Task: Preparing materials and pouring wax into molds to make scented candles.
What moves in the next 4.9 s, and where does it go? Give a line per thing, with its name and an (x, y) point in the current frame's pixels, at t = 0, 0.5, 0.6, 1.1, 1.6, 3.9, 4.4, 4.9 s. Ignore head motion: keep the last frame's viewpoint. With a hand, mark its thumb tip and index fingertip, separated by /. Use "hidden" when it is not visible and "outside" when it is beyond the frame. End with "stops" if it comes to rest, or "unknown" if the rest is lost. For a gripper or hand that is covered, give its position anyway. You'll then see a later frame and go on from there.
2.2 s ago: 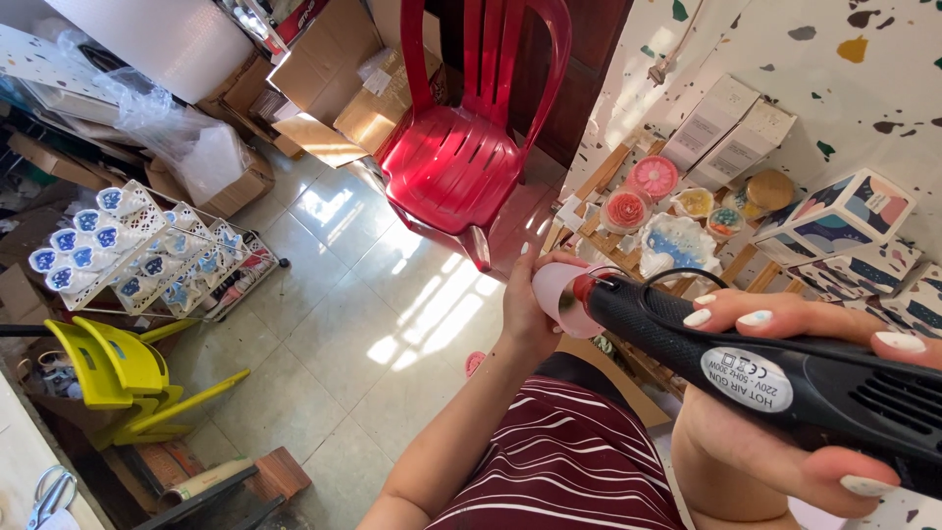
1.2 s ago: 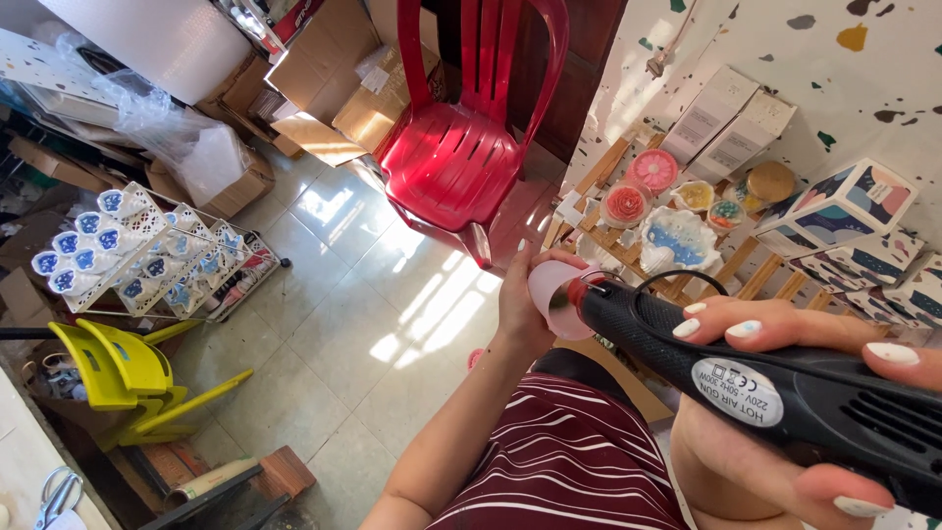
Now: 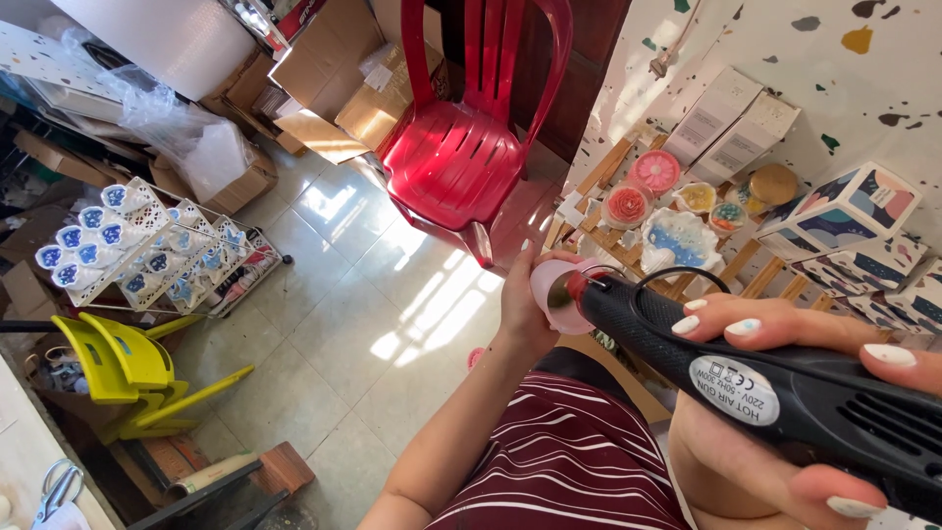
pink silicone pouring cup: (558, 291) (557, 293) (557, 295) (557, 295) (555, 296) outside outside outside
left hand: (528, 244)/(574, 260) (524, 238)/(576, 264) (523, 239)/(575, 265) (524, 241)/(578, 268) (520, 242)/(575, 265) outside outside outside
right hand: (863, 505)/(807, 338) (858, 455)/(843, 326) (864, 484)/(834, 334) (852, 479)/(832, 331) (871, 463)/(825, 325) (592, 418)/(578, 405) outside outside

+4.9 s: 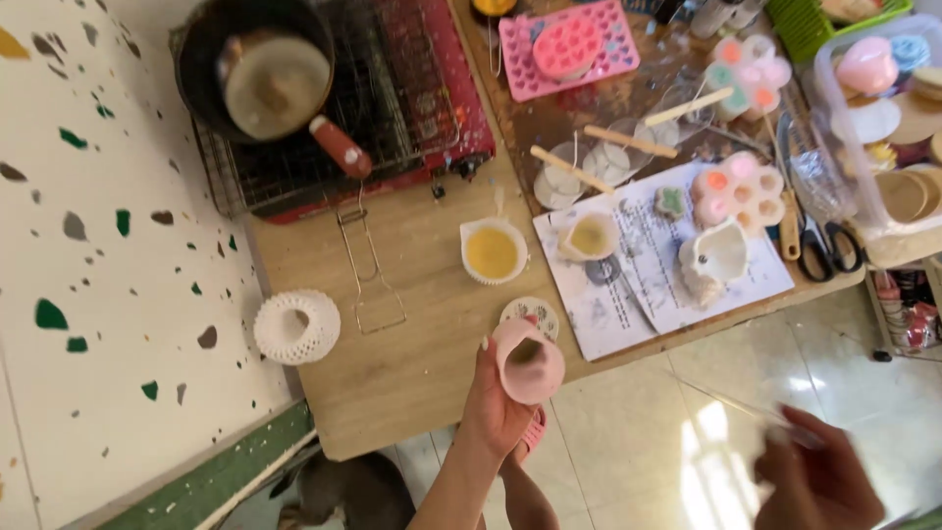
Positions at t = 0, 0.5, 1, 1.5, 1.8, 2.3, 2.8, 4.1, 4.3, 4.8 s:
pink silicone pouring cup: (527, 361) (536, 377) (515, 381) (509, 373) (479, 355) (469, 369) stops
clear plastic pipette: (751, 411) (635, 444) (571, 426) (571, 417) (634, 396) (602, 347) (599, 342) (579, 337) (580, 339) (604, 377)
left hand: (480, 342)/(524, 325) (489, 360)/(527, 331) (471, 369)/(507, 334) (464, 359)/(500, 329) (441, 347)/(468, 330) (433, 357)/(463, 341) stops
right hand: (774, 434)/(782, 422) (674, 497)/(685, 491) (584, 433)/(597, 431) (587, 427)/(601, 423) (677, 409)/(667, 415) (632, 355)/(629, 366) (623, 347)/(623, 358) (604, 342)/(604, 350) (610, 347)/(610, 356) (629, 383)/(628, 393)

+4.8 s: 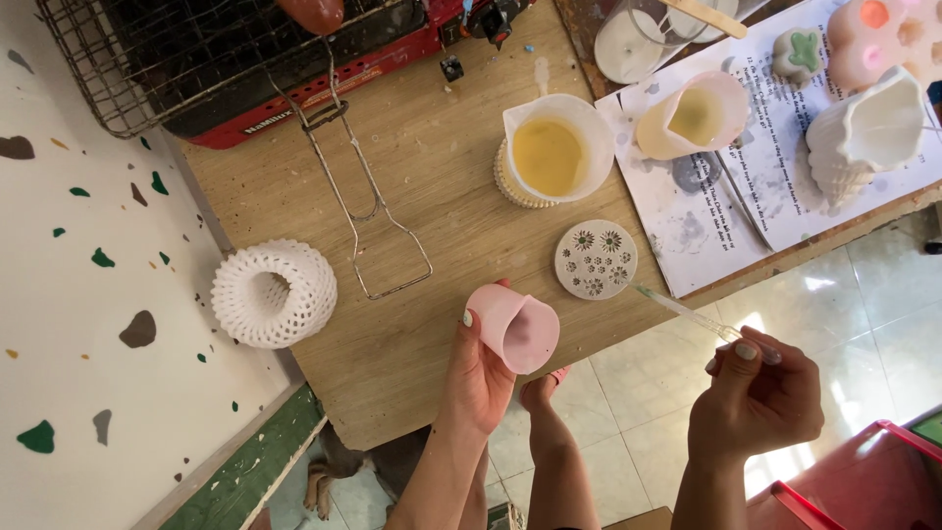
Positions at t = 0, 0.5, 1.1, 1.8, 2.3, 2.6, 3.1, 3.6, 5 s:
pink silicone pouring cup: (514, 327) (513, 327) (513, 326) (516, 327) (521, 326) (547, 334) (703, 342) outside outside
clear plastic pipette: (706, 324) (703, 317) (711, 334) (679, 327) (724, 411) (653, 385) (863, 428) outside outside
left hand: (462, 316)/(501, 288) (463, 318)/(500, 289) (462, 316)/(499, 288) (464, 315)/(503, 288) (468, 311)/(504, 286) (488, 315)/(529, 288) (637, 309)/(701, 319) outside outside
right hand: (753, 334)/(743, 345) (750, 328)/(741, 339) (758, 350)/(750, 358) (721, 335)/(714, 342) (775, 415)/(766, 413) (709, 404)/(712, 410) outside outside outside

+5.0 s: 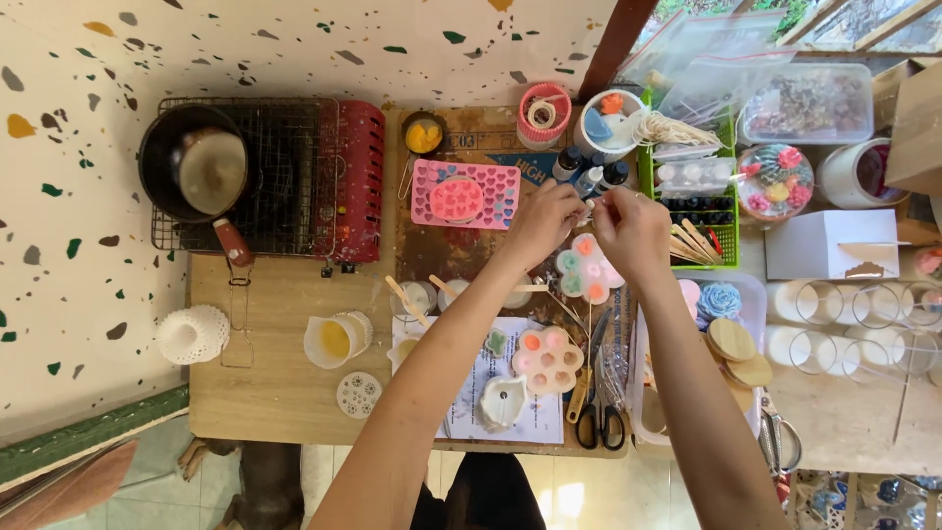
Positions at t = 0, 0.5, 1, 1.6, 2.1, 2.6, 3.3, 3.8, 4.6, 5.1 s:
pink silicone pouring cup: (574, 211) (563, 218) (564, 221) (564, 219) (563, 219) (563, 217) (562, 215) (559, 210) (559, 231) (559, 231)
clear plastic pipette: (592, 205) (586, 195) (585, 195) (586, 195) (584, 194) (584, 194) (585, 195) (588, 198) (634, 292) outside
left hand: (579, 222)/(582, 213) (570, 208)/(573, 204) (568, 207)/(573, 202) (568, 207)/(567, 205) (565, 209)/(566, 206) (562, 207)/(562, 207) (559, 208)/(561, 208) (546, 217)/(560, 202) (302, 498)/(289, 491) outside
right hand: (595, 204)/(606, 205) (594, 193)/(602, 195) (593, 193)/(601, 193) (595, 189)/(603, 192) (595, 190)/(605, 191) (596, 188)/(607, 191) (596, 190)/(607, 191) (609, 185)/(618, 181) (706, 332)/(713, 307) outside

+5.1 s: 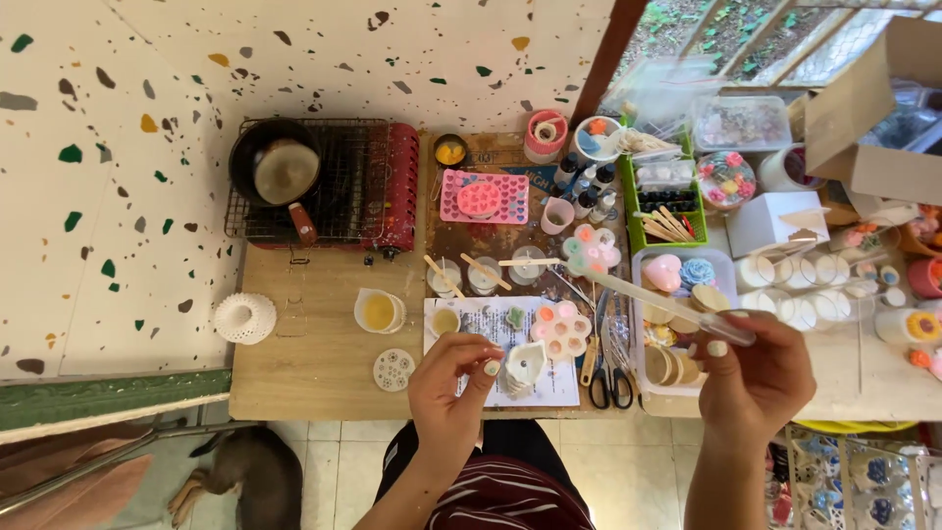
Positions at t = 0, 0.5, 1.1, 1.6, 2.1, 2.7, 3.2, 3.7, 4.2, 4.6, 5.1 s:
clear plastic pipette: (670, 306) (651, 369) (661, 369) (673, 359) (627, 257) (596, 244) (595, 247) (597, 241) (633, 227) (636, 330) (617, 357)
left hand: (494, 364)/(493, 354) (626, 370)/(631, 349) (669, 368)/(667, 358) (672, 322)/(671, 317) (610, 233)/(608, 239) (576, 236)/(573, 237) (570, 236)/(566, 236) (559, 236)/(565, 235) (611, 215)/(613, 213) (575, 276)/(573, 265) (367, 400)/(355, 376)
right hand: (720, 341)/(735, 327) (705, 424)/(708, 419) (664, 429)/(656, 420) (684, 417)/(673, 428) (650, 263)/(652, 274) (618, 237)/(620, 242) (615, 236)/(617, 242) (621, 229)/(624, 225) (639, 240)/(645, 225) (659, 339)/(652, 340) (604, 385)/(618, 373)

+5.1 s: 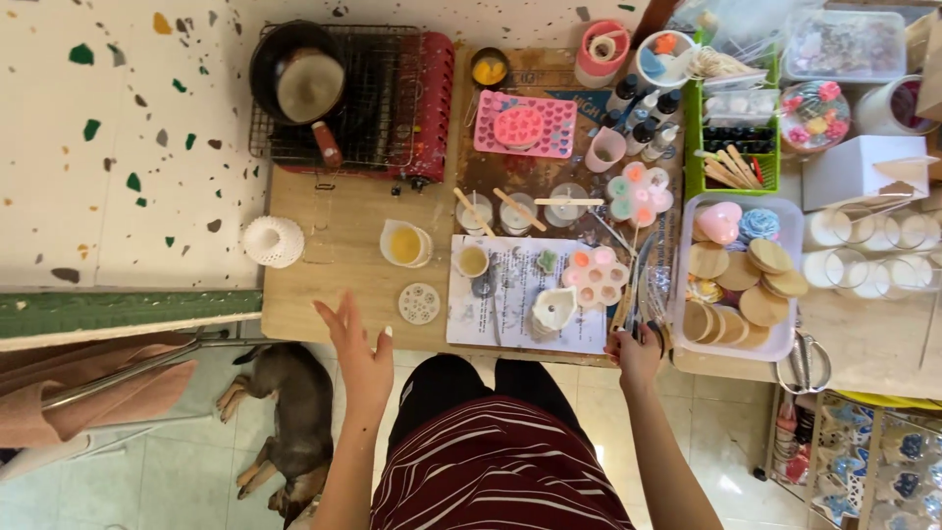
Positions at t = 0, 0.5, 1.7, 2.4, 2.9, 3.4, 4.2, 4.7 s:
long metal spoon: (495, 314) (495, 314) (495, 314) hidden hidden (524, 303) (531, 309) (516, 323)
left hand: (378, 331)/(366, 308) (372, 445)/(372, 437) (320, 407)/(315, 413) (322, 393)/(319, 397) (323, 391)/(318, 394) (339, 367)/(334, 355) (475, 264)/(473, 250) (472, 261)/(484, 260)
right hand: (619, 332)/(637, 321) (595, 332)/(604, 326) (478, 267)/(490, 243) (476, 274)/(495, 239) (496, 300)/(503, 302) (516, 329)/(518, 329) (548, 325)/(551, 315) (524, 346)/(527, 334)

